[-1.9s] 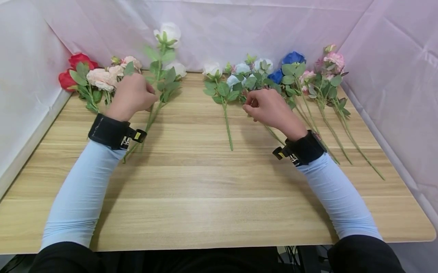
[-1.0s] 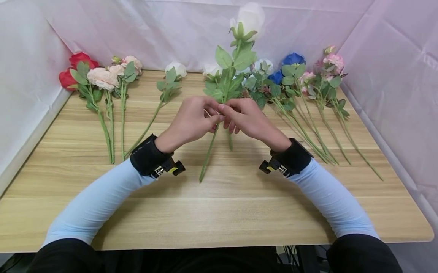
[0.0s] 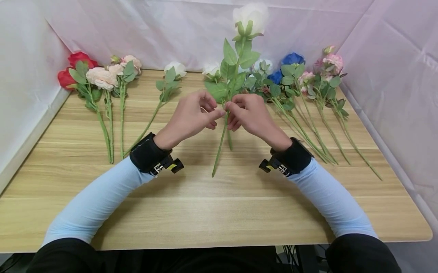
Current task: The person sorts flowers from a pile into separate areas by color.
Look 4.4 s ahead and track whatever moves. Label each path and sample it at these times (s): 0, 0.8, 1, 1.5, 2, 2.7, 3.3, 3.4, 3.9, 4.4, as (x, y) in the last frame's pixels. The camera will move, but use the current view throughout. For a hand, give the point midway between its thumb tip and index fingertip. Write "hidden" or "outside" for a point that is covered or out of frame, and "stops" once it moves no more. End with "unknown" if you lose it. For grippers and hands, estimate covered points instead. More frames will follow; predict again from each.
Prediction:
white rose: (230, 91) (222, 87) (217, 90) (214, 95) (218, 97) stops
left hand: (219, 110) (209, 101) (208, 99) (209, 101) (212, 104) (213, 110) (161, 103) (155, 109) (149, 113) (147, 110)
right hand: (225, 108) (222, 98) (222, 99) (221, 104) (225, 101) (243, 111) (241, 111) stops

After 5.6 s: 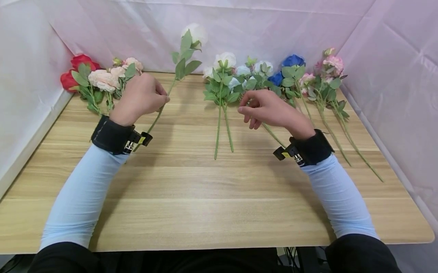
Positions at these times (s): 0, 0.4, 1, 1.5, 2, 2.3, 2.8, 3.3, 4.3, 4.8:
white rose: (172, 86) (200, 96) (226, 99) (227, 98) (233, 85) (220, 85) (214, 92) (211, 97) stops
left hand: (167, 100) (194, 111) (219, 120) (218, 113) (205, 101) (203, 101) (204, 102) (204, 104) (204, 106) (206, 111)
right hand: (240, 110) (226, 113) (218, 115) (222, 113) (232, 102) (228, 97) (224, 100) (222, 103) (225, 100) (239, 105)

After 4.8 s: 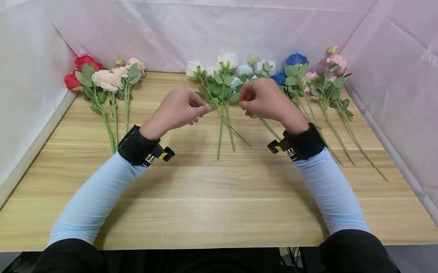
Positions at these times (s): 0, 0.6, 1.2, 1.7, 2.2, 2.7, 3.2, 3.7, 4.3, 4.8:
peach flower spray with leaves: (127, 102) (127, 102) (125, 97) (125, 91) (121, 78) (146, 74) (200, 90) (219, 94) stops
left hand: (208, 111) (130, 98) (119, 104) (120, 99) (112, 85) (143, 85) (198, 99) (218, 110) (220, 115) (191, 104)
right hand: (240, 105) (239, 103) (236, 106) (236, 106) (237, 103) (236, 104) (223, 105) (217, 104) (220, 108) (216, 106)

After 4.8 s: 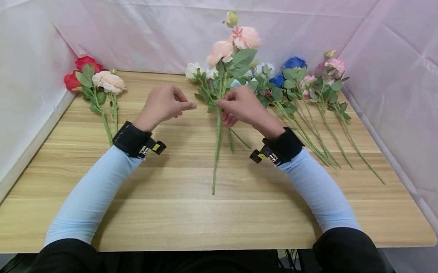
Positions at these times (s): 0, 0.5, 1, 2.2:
peach flower spray with leaves: (221, 99) (177, 99) (172, 108) (176, 106)
left hand: (191, 105) (159, 84) (154, 79) (172, 92)
right hand: (216, 108) (176, 100) (170, 101) (207, 98)

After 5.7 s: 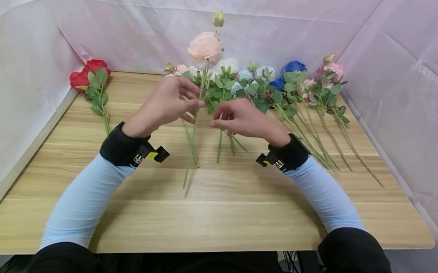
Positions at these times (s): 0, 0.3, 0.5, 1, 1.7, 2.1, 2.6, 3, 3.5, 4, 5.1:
peach flower spray with bud: (200, 99) (210, 99) (210, 91) (213, 90) (190, 87) (186, 91) (187, 97) (188, 101) stops
left hand: (201, 99) (210, 101) (210, 100) (212, 95) (171, 70) (167, 71) (167, 72) (173, 77) (179, 86) (177, 85) (92, 99)
right hand: (211, 123) (206, 130) (209, 129) (210, 123) (193, 108) (189, 104) (190, 107) (190, 95) (206, 100) (215, 102) (215, 102)

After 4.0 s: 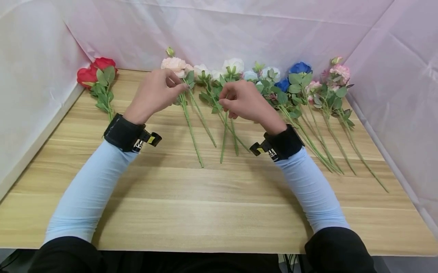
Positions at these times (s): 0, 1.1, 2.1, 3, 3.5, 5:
red rose: (107, 106) (103, 105) (188, 99) (206, 95) (207, 99) (161, 106)
left hand: (182, 85) (99, 96) (187, 85) (202, 81) (189, 73) (118, 89)
right hand: (220, 102) (220, 102) (213, 105) (207, 115) (207, 114) (162, 106)

